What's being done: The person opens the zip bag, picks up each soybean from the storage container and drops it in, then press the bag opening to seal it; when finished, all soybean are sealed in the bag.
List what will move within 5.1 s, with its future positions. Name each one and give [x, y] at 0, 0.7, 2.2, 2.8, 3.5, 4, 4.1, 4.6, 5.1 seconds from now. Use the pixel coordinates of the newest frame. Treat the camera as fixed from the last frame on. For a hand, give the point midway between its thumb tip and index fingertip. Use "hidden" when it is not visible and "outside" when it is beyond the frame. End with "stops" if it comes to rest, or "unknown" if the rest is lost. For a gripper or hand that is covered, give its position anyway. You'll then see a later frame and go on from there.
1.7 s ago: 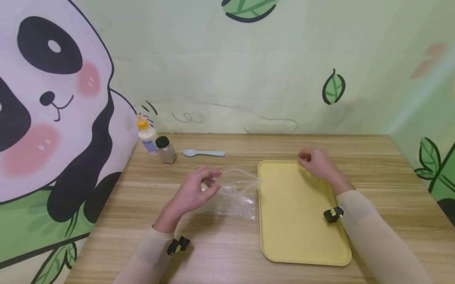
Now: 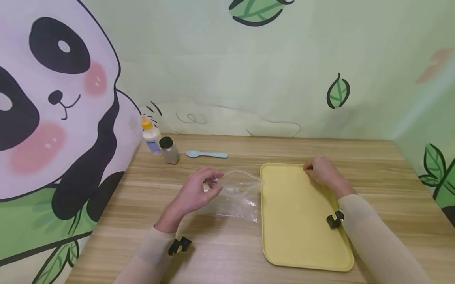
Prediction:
small yellow soybean: [306, 170] [305, 169] [262, 165] [243, 175] [242, 191] hidden hidden hidden hidden
right hand: [296, 168] [296, 166] [258, 164] [241, 175] [243, 174] [256, 168] [260, 167] [280, 163] [297, 165]

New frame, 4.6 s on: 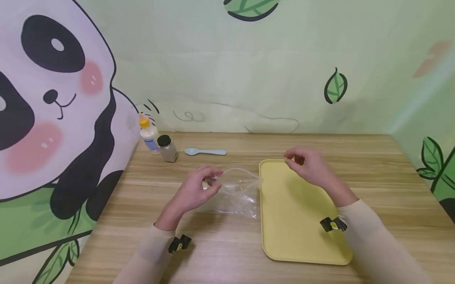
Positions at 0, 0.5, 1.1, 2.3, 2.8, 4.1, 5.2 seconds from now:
small yellow soybean: hidden hidden hidden [318, 176] [314, 172] [289, 161] [250, 168]
right hand: [278, 159] [295, 161] [306, 170] [308, 174] [304, 170] [282, 160] [247, 167]

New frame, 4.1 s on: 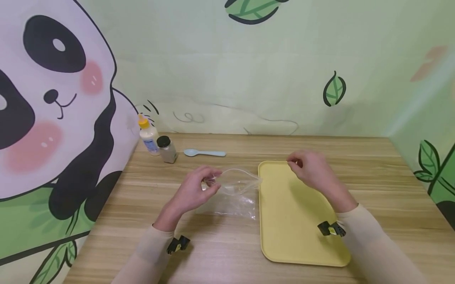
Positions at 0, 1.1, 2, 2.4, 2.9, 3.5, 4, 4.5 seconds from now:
small yellow soybean: [289, 163] [250, 169] [239, 178] [241, 187] hidden hidden hidden hidden
right hand: [281, 161] [246, 168] [236, 176] [239, 176] [249, 167] [268, 159] [285, 156] [292, 158]

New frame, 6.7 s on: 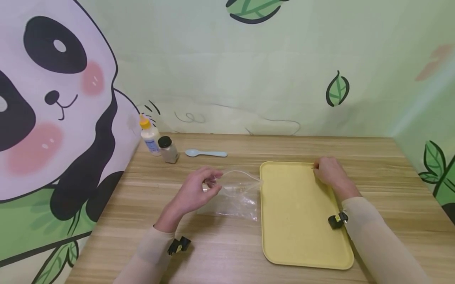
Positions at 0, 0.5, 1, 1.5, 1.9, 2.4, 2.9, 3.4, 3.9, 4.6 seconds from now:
small yellow soybean: [315, 168] [314, 168] [311, 167] [304, 163] [294, 162] [277, 161] [261, 165] [250, 173] [247, 173] hidden
right hand: [305, 167] [305, 167] [303, 165] [296, 162] [286, 161] [271, 162] [257, 165] [246, 173] [244, 173] [260, 165]

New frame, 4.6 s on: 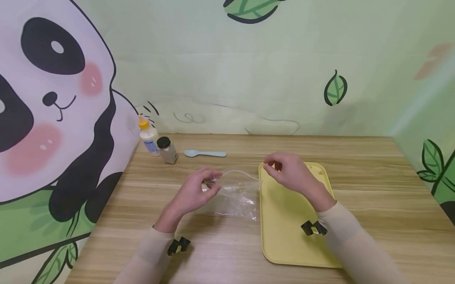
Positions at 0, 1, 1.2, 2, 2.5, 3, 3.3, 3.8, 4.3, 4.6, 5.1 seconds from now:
small yellow soybean: [310, 166] [310, 166] [310, 166] [310, 166] [310, 167] [311, 167] [311, 167] [309, 168] [308, 167] [305, 166] [296, 163]
right hand: [259, 165] [285, 160] [289, 159] [299, 162] [301, 165] [302, 165] [301, 166] [301, 167] [299, 166] [297, 164] [288, 161]

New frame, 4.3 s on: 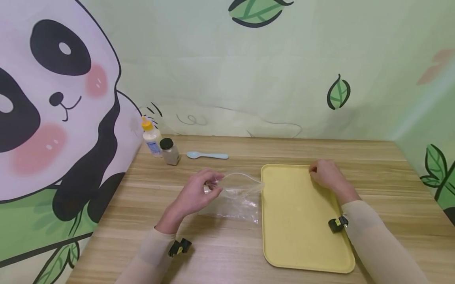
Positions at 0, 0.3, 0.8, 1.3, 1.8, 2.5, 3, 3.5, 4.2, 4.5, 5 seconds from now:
small yellow soybean: [310, 170] [308, 169] [299, 166] [284, 164] [267, 168] [246, 176] [242, 177] [241, 193] hidden hidden hidden
right hand: [301, 169] [299, 167] [290, 164] [277, 164] [262, 168] [243, 175] [240, 176] [245, 175] [260, 169] [270, 166] [282, 163]

